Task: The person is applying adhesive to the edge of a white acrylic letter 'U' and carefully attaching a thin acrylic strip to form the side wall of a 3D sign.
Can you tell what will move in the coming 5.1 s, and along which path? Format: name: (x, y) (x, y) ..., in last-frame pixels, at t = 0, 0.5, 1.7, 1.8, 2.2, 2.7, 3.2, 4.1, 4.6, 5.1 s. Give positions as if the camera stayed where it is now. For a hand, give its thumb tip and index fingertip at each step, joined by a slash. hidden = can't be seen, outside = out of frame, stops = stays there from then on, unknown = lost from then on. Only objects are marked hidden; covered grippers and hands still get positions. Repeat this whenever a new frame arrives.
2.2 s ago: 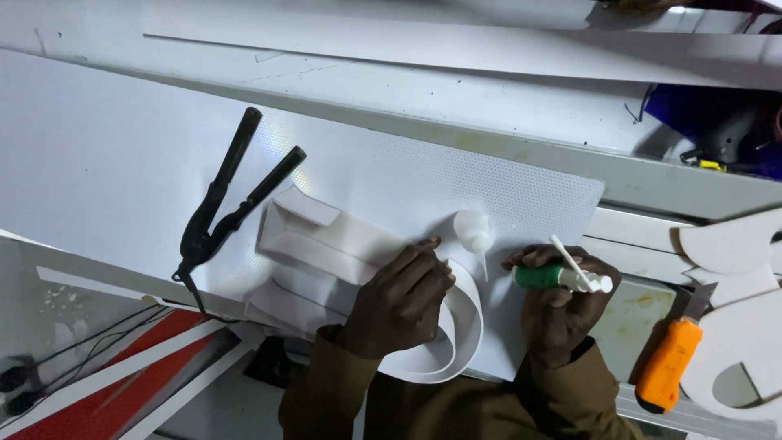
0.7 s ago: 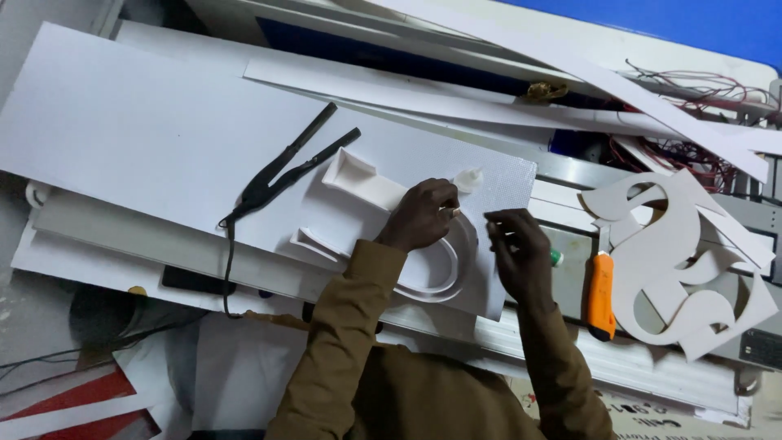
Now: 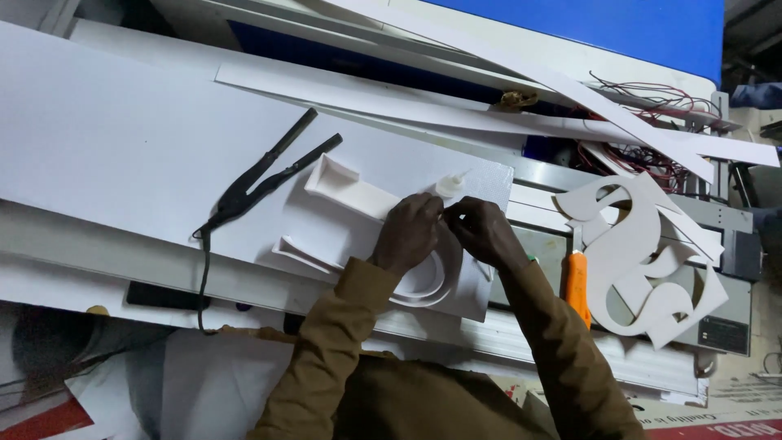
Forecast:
white acrylic letter U: (369, 203) (367, 204) (381, 291) (386, 291) (384, 287) (351, 256) (326, 242) stops
thin white acrylic strip: (556, 79) (556, 79) (556, 79) (556, 79) (556, 79) (556, 79) (556, 79) (558, 77) (560, 146) (493, 159)
left hand: (430, 219)/(438, 217) (423, 223)/(439, 215) (413, 227)/(436, 223) (404, 217)/(427, 210) (329, 248)/(317, 218) (318, 179)/(321, 162) (470, 253)/(491, 245) (569, 227)/(559, 222) (487, 155)/(495, 67) (432, 141)/(431, 86)
right hand: (450, 219)/(444, 220) (448, 215)/(439, 220) (431, 241)/(423, 239) (429, 241)/(422, 238) (428, 240)/(419, 239) (398, 251)/(395, 246) (473, 256)/(462, 250) (605, 135)/(619, 91) (624, 200)/(652, 150) (511, 174)/(512, 132)

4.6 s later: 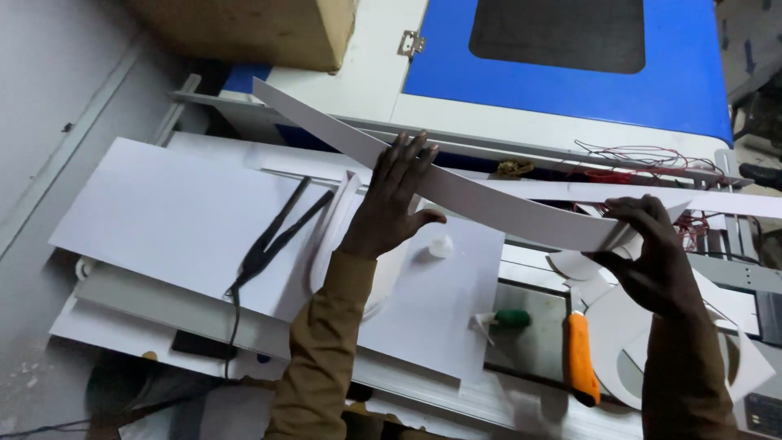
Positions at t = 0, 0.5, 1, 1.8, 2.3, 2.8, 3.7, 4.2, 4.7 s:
thin white acrylic strip: (489, 208) (444, 216) (601, 215) (769, 236) (639, 244) (494, 246) (455, 250) (444, 278) (417, 210)
white acrylic strip offcut: hidden hidden (445, 105) (451, 140) (456, 200) stops
left hand: (450, 217)/(436, 149) (396, 207)/(386, 166) (451, 183)/(476, 149) (567, 235)/(586, 174) (458, 261)/(456, 216) (367, 284)/(375, 257) (346, 304)/(341, 271) (353, 322)/(347, 318) (325, 315)/(317, 323)
right hand: (589, 255)/(604, 208) (472, 233)/(466, 197) (484, 180)/(487, 168) (769, 279)/(761, 282) unknown

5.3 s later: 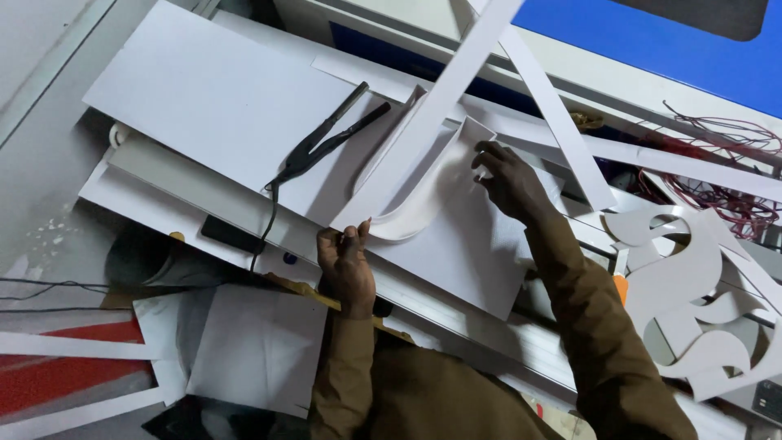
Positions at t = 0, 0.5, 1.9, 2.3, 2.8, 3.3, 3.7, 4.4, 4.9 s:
white acrylic letter U: (397, 225) (337, 194) (361, 207) (368, 176) (362, 181) (357, 203) (360, 205) stops
small white glue bottle: hidden hidden (496, 197) (499, 213) (507, 202) (517, 162) (532, 172) stops
thin white acrylic strip: (434, 110) (523, 150) (327, 281) (332, 213) (344, 218) (476, 175) (485, 169) stops
left hand: (351, 226)/(341, 237) (347, 224)/(339, 221) (422, 237)/(432, 226) (423, 220)/(446, 207) (439, 214)/(451, 210) (438, 198)/(444, 199) (446, 194)/(450, 198) stops
right hand: (479, 183)/(475, 171) (514, 239)/(516, 215) (479, 205)/(490, 183) (486, 216)/(491, 207) (490, 206)/(498, 192) (495, 172)/(496, 153) (503, 175)/(510, 154) (510, 182)/(507, 159) (510, 181)/(508, 159)

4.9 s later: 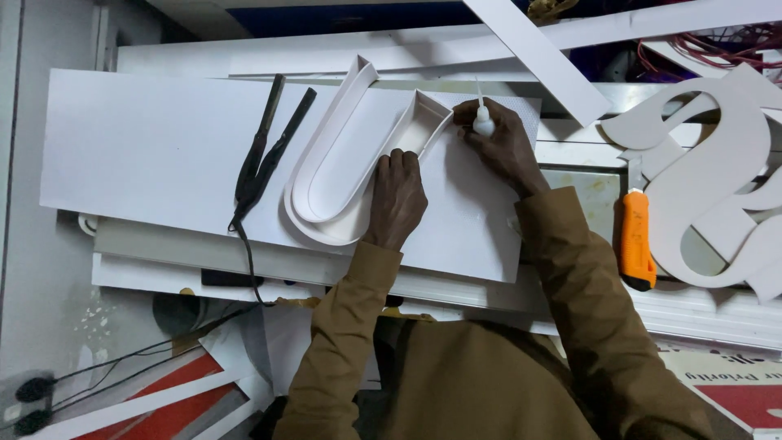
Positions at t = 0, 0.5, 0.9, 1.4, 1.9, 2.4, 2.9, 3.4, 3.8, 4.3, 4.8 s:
small white glue bottle: (484, 121) (484, 119) (462, 138) (456, 134) (456, 137) (463, 139) (464, 137) (465, 136) (461, 135) (461, 136) (454, 184)
left hand: (407, 173)/(411, 177) (407, 174)/(411, 176) (407, 176)/(412, 175) (407, 177)/(414, 174) (406, 177)/(413, 172) (407, 177)/(413, 172) (406, 177)/(413, 172) (406, 176)/(413, 172) (406, 177)/(413, 173) (401, 179)/(415, 171) (426, 188)/(415, 173)
right hand: (466, 134)/(455, 110) (468, 135)/(455, 111) (432, 146)/(450, 98) (425, 147)/(450, 99) (427, 151)/(450, 100) (445, 151)/(452, 101) (441, 148)/(451, 102) (438, 147)/(452, 103) (428, 146)/(451, 101) (445, 147)/(453, 105) (429, 180)/(431, 180)

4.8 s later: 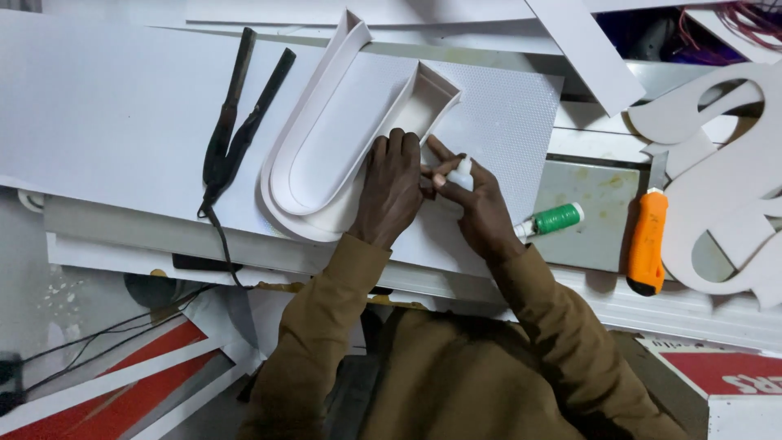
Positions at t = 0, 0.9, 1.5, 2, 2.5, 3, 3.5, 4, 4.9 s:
white acrylic letter U: (297, 220) (297, 213) (302, 203) (299, 201) (299, 201) (298, 200) (299, 206) (298, 207) (303, 214)
small white glue bottle: (459, 181) (526, 82) (470, 25) (423, 48) (413, 67) (420, 55) (444, 57) (434, 64) (407, 79)
left hand: (424, 176)/(412, 162) (393, 167)/(408, 158) (408, 154)/(414, 157) stops
right hand: (431, 176)/(433, 174) (505, 97)/(517, 49) (459, 49)/(464, 31) (410, 74)/(407, 60) (401, 91)/(395, 79) (408, 86)/(401, 68) (433, 81)/(436, 63) (425, 94)/(423, 72) (404, 113)/(395, 80)

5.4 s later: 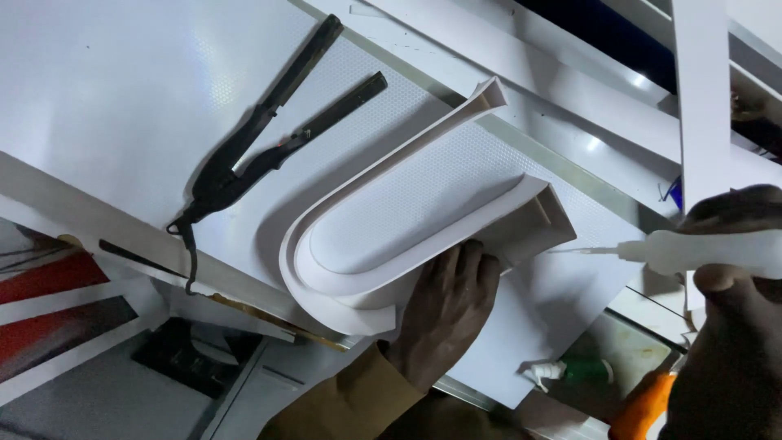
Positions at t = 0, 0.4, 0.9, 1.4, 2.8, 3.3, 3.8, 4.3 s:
small white glue bottle: (569, 270) (582, 292) stops
left hand: (481, 268)/(483, 273) (471, 274)/(475, 279) (464, 272)/(473, 270) (461, 272)/(472, 273) (463, 268)/(471, 271) (464, 263)/(477, 273) stops

